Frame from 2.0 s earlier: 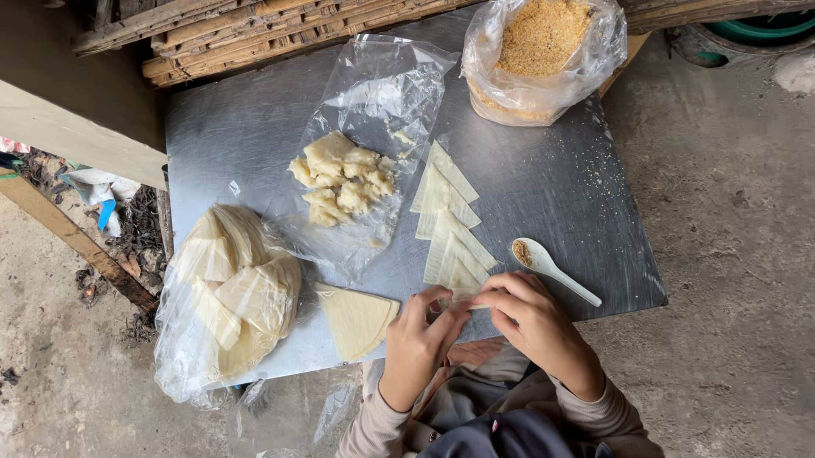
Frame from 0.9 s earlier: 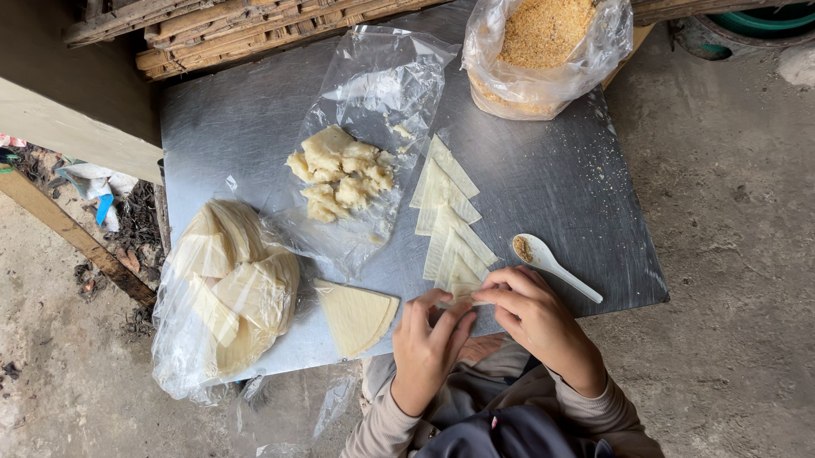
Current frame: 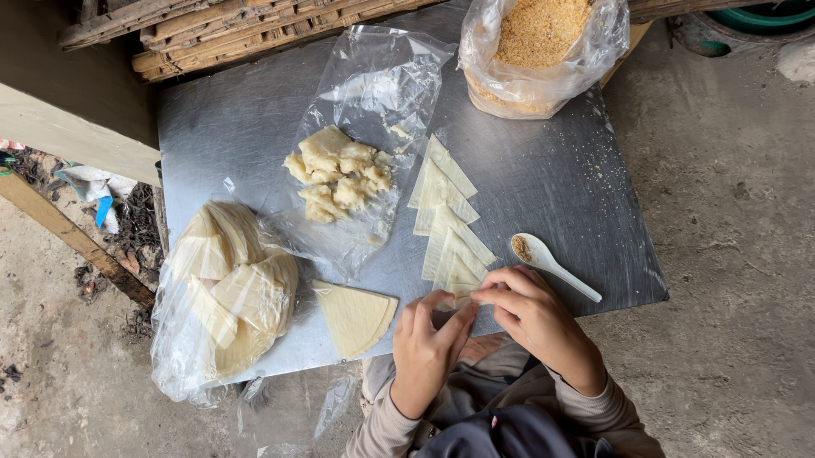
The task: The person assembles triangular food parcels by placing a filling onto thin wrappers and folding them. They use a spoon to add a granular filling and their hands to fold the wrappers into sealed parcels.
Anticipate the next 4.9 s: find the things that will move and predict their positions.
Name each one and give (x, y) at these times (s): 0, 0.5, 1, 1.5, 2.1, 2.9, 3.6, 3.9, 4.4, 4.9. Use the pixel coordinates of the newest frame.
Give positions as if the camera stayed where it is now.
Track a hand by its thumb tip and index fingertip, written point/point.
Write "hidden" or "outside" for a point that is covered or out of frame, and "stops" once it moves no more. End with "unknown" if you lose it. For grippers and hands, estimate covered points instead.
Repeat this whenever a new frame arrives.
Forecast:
left hand: (470, 319)/(472, 301) (476, 317)/(471, 297) (478, 320)/(470, 302) (484, 324)/(475, 303) (475, 345)/(460, 306) (457, 321)/(467, 295) (457, 310)/(462, 291) (449, 315)/(458, 281) (450, 316)/(457, 283) (449, 311)/(459, 290)
right hand: (496, 306)/(478, 293) (497, 307)/(479, 293) (499, 306)/(479, 293) (501, 305)/(478, 293) (498, 303)/(475, 292) (499, 305)/(481, 293) (482, 302)/(476, 287) (474, 297)/(476, 288) stops

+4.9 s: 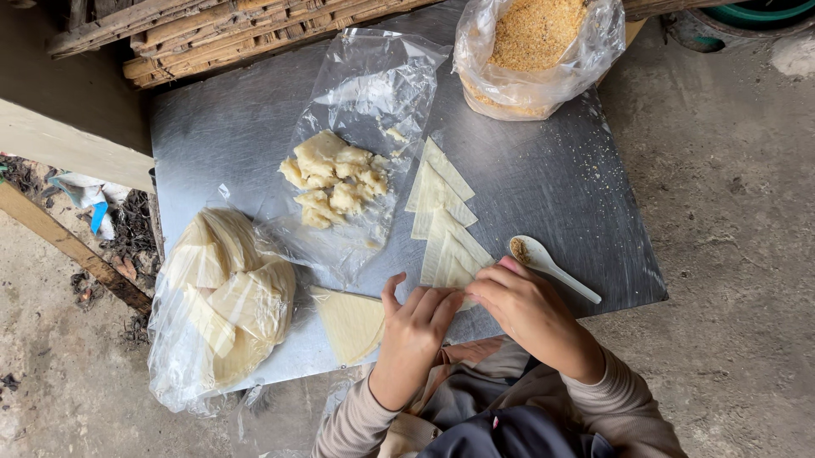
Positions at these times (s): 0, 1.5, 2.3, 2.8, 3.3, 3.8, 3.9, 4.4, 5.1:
thin triangular wrapper: (466, 299) (465, 293) (462, 296) (460, 297) (456, 284) (454, 278) (452, 278) (447, 273) (444, 267)
left hand: (447, 315)/(456, 293) (447, 304)/(453, 283) (444, 303)/(455, 281) (449, 298)/(453, 275) (457, 291)/(451, 271) (454, 284)/(448, 263) (454, 285)/(447, 267) (446, 280)/(441, 261) (437, 282)/(438, 256)
right hand: (475, 300)/(471, 290) (481, 305)/(480, 289) (474, 298)/(472, 281) (466, 289)/(464, 276) (468, 283)/(460, 269) (474, 281)/(460, 267) (474, 283)/(456, 265) (475, 284)/(453, 263) (453, 270)/(446, 249)

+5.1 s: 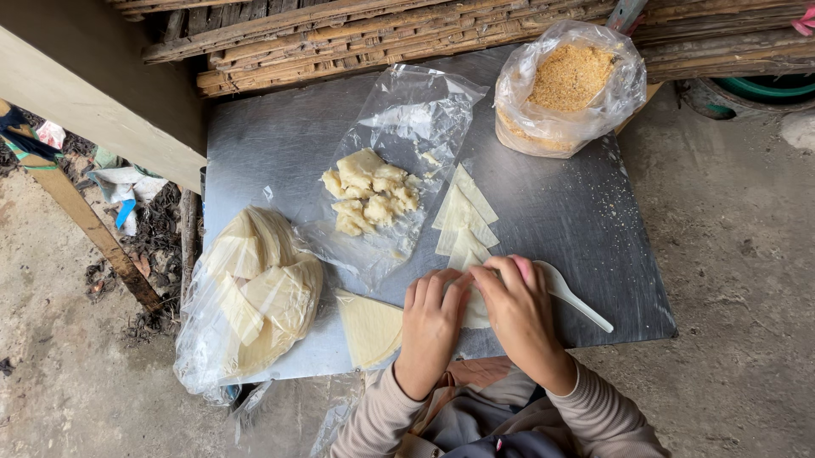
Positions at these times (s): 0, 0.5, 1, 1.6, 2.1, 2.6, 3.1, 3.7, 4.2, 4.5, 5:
white plastic spoon: (565, 293) (565, 293) (565, 293) (565, 293) (565, 293) (586, 287) (531, 296) (524, 286) (606, 66) (592, 68) (613, 143)
thin triangular wrapper: (470, 281) (472, 284) (475, 286) (346, 363) hidden hidden hidden hidden hidden hidden hidden
left hand: (462, 295)/(466, 270) (458, 300)/(460, 275) (472, 300)/(465, 276) (348, 372)/(340, 354) (290, 410)/(288, 392) (462, 375)/(467, 362) (481, 326)/(476, 320) (475, 326)/(466, 315) (466, 316)/(466, 301) stops
right hand: (479, 285)/(474, 265) (481, 307)/(486, 280) (481, 311)/(494, 295) (484, 313)/(497, 295) (592, 327)/(607, 315) (600, 305)/(613, 296) (556, 305)/(554, 295) (556, 306)/(561, 292) (631, 49)/(642, 64) (619, 57)/(619, 58) (651, 134)/(641, 137)

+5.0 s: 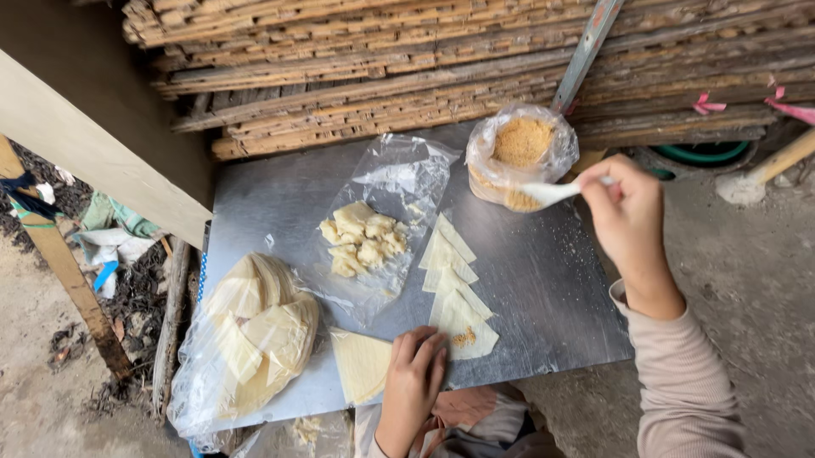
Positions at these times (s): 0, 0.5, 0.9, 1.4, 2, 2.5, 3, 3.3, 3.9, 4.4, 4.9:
white plastic spoon: (560, 192) (487, 327) (481, 325) (600, 137) (539, 138) stops
thin triangular wrapper: (463, 332) (463, 332) (463, 332) (476, 336) (474, 335) (477, 342) (472, 347) (470, 349) (462, 329) stops
left hand: (441, 352)/(442, 335) (440, 356)/(436, 334) (441, 350)/(440, 337) (467, 351)/(463, 330) (468, 359)/(470, 342) (469, 359)/(468, 342) (466, 363)/(466, 342) (463, 359)/(466, 337) (456, 325)/(451, 320) (462, 336)/(459, 324) (455, 333)/(457, 318)
right hand: (588, 185)/(580, 188) (508, 331)/(509, 324) (503, 336)/(505, 327) (638, 150)/(634, 150) (537, 286)/(551, 281) (488, 358)/(492, 340) (480, 358)/(476, 333) (479, 364)/(473, 338) (470, 327)/(472, 318) (465, 319)/(469, 304) (472, 325)/(469, 320)

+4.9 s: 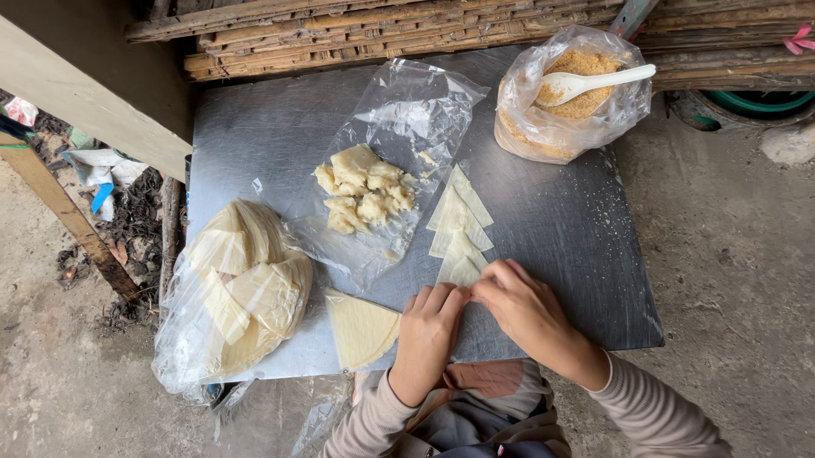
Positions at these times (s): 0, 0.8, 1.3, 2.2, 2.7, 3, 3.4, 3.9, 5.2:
thin triangular wrapper: (470, 294) (472, 292) (470, 287) (470, 277) (466, 282) (470, 277) (464, 270) (463, 277) (463, 263)
left hand: (462, 305)/(466, 290) (459, 300)/(464, 282) (458, 296)/(463, 279) (462, 288)/(463, 266) (457, 293)/(462, 269) (462, 288)/(463, 267) (455, 292)/(461, 258) (462, 287)/(461, 271) (474, 294)/(462, 253)
right hand: (481, 298)/(479, 291) (485, 290)/(478, 281) (485, 286)/(475, 278) (484, 280)/(471, 266) (473, 291)/(476, 275) (478, 280)/(473, 266) (475, 276)/(474, 263) (475, 284)/(472, 269) (486, 263)/(484, 242)

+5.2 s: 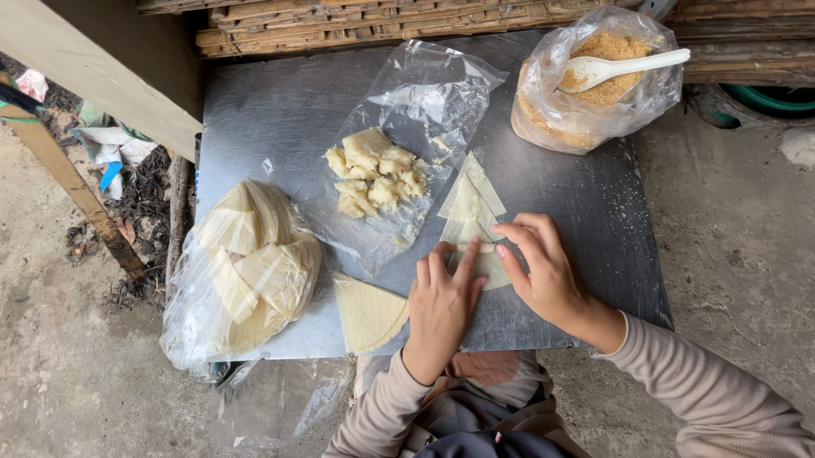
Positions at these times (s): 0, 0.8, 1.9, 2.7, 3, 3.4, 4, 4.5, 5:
white plastic spoon: (618, 67) hidden (629, 56) (621, 54) (667, 50) (543, 241) (507, 293) (637, 56) (613, 74)
thin triangular wrapper: (476, 248) (443, 375) hidden hidden hidden hidden hidden hidden hidden
thin triangular wrapper: (486, 268) (486, 268) (486, 268) (511, 279) stops
left hand: (485, 280)/(476, 238) (429, 389)/(429, 371) (482, 302)/(482, 284) (500, 301)/(495, 295) (493, 309)/(487, 295) (485, 310)/(480, 297) (483, 310)/(476, 293) (482, 305)/(475, 287) (463, 311)/(459, 294)
right hand: (500, 248)/(499, 227) (532, 252)/(533, 237) (676, 64)/(709, 36) (695, 38)/(685, 38) (769, 41)/(748, 42) (606, 232)/(591, 231) (543, 331)/(544, 322) (692, 65)/(697, 60) (539, 309)/(557, 287)

